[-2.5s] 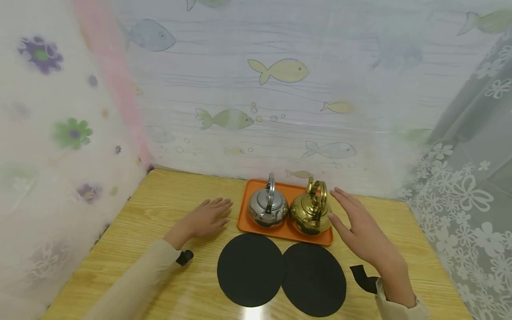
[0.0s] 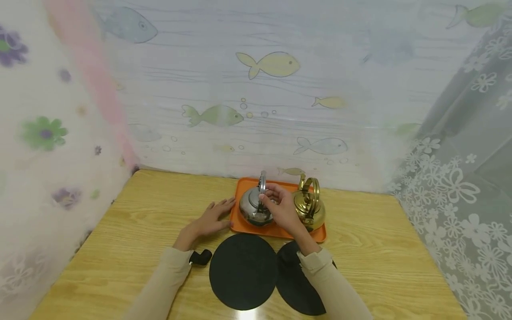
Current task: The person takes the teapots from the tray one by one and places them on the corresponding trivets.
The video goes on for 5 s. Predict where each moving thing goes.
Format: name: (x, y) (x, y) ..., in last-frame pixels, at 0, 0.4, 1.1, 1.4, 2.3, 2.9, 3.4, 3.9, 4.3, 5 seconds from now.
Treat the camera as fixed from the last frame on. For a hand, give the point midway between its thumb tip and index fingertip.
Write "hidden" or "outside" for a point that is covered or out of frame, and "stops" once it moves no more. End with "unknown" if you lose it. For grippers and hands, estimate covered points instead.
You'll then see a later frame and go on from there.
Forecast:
silver teapot: (258, 206) (258, 206) (258, 206) (258, 207) (256, 218) (250, 243) (245, 252) (244, 260) stops
right hand: (258, 191) (257, 191) (258, 193) (261, 194) (262, 208) (256, 234) (249, 244) (246, 252) (242, 256) (241, 256)

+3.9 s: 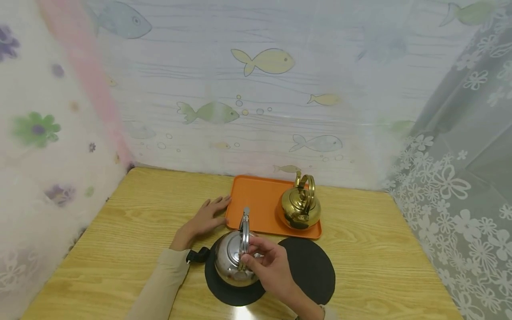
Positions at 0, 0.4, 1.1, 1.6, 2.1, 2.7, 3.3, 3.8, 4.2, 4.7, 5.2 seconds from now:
right hand: (241, 248) (237, 252) (236, 252) (245, 252) (291, 214) (328, 179) (315, 183) (314, 181) (313, 179) (310, 180) (308, 182)

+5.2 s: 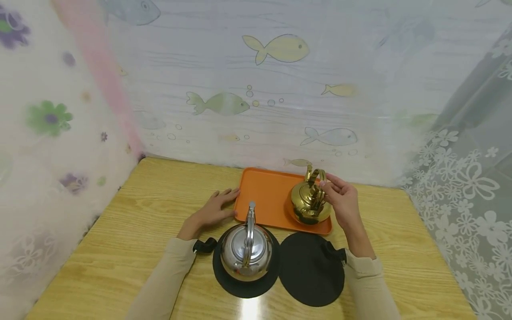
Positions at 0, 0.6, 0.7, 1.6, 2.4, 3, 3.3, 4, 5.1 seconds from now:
gold teapot: (310, 202) (310, 201) (310, 201) (309, 202) (314, 198) (317, 211) (313, 220) (314, 236) (314, 261)
right hand: (320, 178) (320, 178) (320, 178) (316, 187) (330, 183) (332, 194) (330, 204) (331, 220) (330, 245)

